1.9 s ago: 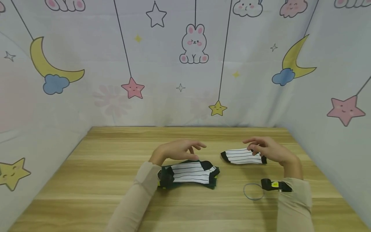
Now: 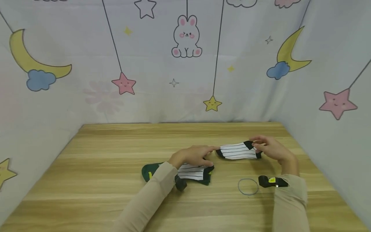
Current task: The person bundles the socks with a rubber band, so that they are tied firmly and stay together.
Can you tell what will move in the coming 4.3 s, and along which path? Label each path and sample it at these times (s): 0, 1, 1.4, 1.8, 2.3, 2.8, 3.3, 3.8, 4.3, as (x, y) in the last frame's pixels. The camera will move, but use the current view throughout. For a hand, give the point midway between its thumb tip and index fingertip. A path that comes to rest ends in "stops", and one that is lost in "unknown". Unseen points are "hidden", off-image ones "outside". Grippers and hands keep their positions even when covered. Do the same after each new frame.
white pinstriped sock with black toe and heel: (238, 151) (237, 152) (237, 153) (236, 154) (235, 155) (235, 157) (232, 156) (229, 154) (227, 151)
left hand: (213, 155) (218, 160) (216, 162) (215, 163) (214, 162) (212, 161) (208, 159) (205, 157) (203, 154)
right hand: (247, 142) (247, 147) (248, 150) (249, 153) (248, 154) (249, 153) (247, 151) (242, 146) (242, 143)

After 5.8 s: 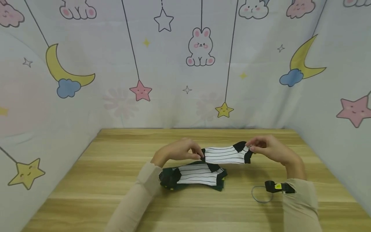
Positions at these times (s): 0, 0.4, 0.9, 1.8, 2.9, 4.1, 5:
white pinstriped sock with black toe and heel: (226, 155) (220, 156) (213, 158) (202, 164) (198, 172) stops
left hand: (199, 157) (191, 158) (184, 159) (175, 162) (170, 171) (174, 174) (187, 170)
right hand: (244, 147) (239, 150) (233, 153) (223, 161) (220, 169) (222, 170) (226, 169)

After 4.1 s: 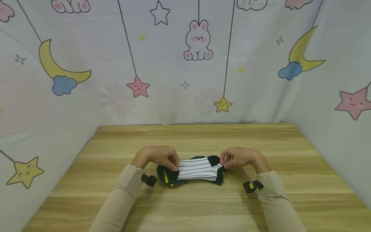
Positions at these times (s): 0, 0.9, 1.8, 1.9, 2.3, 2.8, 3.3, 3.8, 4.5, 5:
white pinstriped sock with black toe and heel: (198, 168) (200, 168) (200, 168) (200, 168) (201, 169) (200, 172) (198, 174) (196, 177) (192, 180) (190, 178)
stack of green and striped socks: (191, 175) (191, 175) (191, 175) (191, 175) (191, 176) (191, 177) (190, 178) (188, 180) (185, 182) (182, 180)
blue rubber band: (261, 188) (261, 188) (261, 188) (261, 188) (261, 188) (261, 188) (260, 188) (259, 187) (251, 179) (240, 170)
left hand: (173, 170) (187, 166) (198, 161) (199, 161) (201, 163) (201, 168) (197, 169) (200, 167) (193, 176) (194, 171)
right hand: (221, 165) (225, 164) (239, 173) (241, 175) (246, 181) (249, 183) (250, 183) (248, 181) (241, 168) (233, 161)

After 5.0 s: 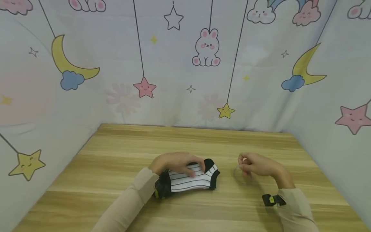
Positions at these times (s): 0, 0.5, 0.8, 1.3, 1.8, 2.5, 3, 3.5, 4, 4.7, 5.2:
white pinstriped sock with black toe and heel: (193, 180) (192, 172) (191, 166) (190, 159) (193, 154) (193, 154) (192, 153) (191, 149) (193, 145) (194, 148) (192, 154)
stack of green and striped socks: (188, 181) (188, 174) (188, 168) (187, 161) (190, 156) (190, 155) (189, 155) (189, 150) (190, 147) (192, 150) (190, 155)
blue rubber band: (243, 175) (235, 162) (232, 153) (222, 146) (221, 140) (218, 138) (221, 135) (221, 133) (216, 132) (218, 130) (213, 136)
left hand: (197, 173) (197, 165) (195, 159) (193, 150) (193, 145) (195, 144) (194, 143) (193, 138) (193, 135) (194, 137) (197, 142)
right hand: (236, 166) (229, 153) (223, 147) (216, 136) (216, 130) (212, 129) (213, 128) (214, 134) (208, 130) (210, 127) (204, 133)

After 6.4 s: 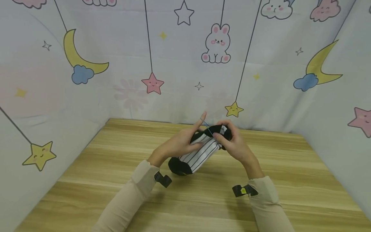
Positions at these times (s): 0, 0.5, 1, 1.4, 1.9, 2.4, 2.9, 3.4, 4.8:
white pinstriped sock with black toe and heel: (202, 151) (214, 138) (215, 139) (211, 145) (207, 152) (202, 155) (194, 146) (192, 142) (190, 134)
stack of green and striped socks: (200, 153) (212, 139) (213, 141) (209, 147) (205, 154) (201, 157) (193, 147) (191, 143) (190, 134)
blue rubber band: (209, 131) (217, 128) (222, 131) (218, 138) (215, 145) (213, 148) (210, 141) (205, 141) (218, 127)
left hand: (201, 128) (200, 127) (204, 135) (205, 138) (207, 147) (204, 144) (195, 136) (192, 131) (189, 118)
right hand: (212, 130) (230, 121) (230, 120) (222, 124) (214, 128) (211, 128) (219, 125) (211, 146) (224, 113)

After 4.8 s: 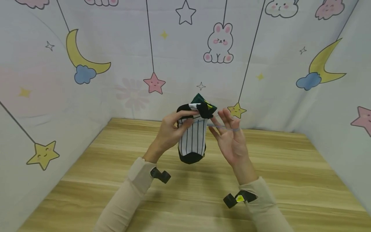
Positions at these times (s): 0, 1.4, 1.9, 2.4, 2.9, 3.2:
white pinstriped sock with black toe and heel: (193, 134) (195, 153) (193, 162) (194, 159) (196, 150) (203, 143)
stack of green and striped socks: (193, 134) (195, 153) (191, 162) (193, 159) (196, 150) (203, 143)
blue rubber band: (221, 128) (222, 131) (205, 142) (206, 142) (204, 134) (208, 131)
left hand: (192, 118) (204, 143) (210, 149) (209, 138) (203, 128) (202, 127)
right hand: (227, 113) (210, 127) (196, 141) (202, 139) (210, 129) (220, 123)

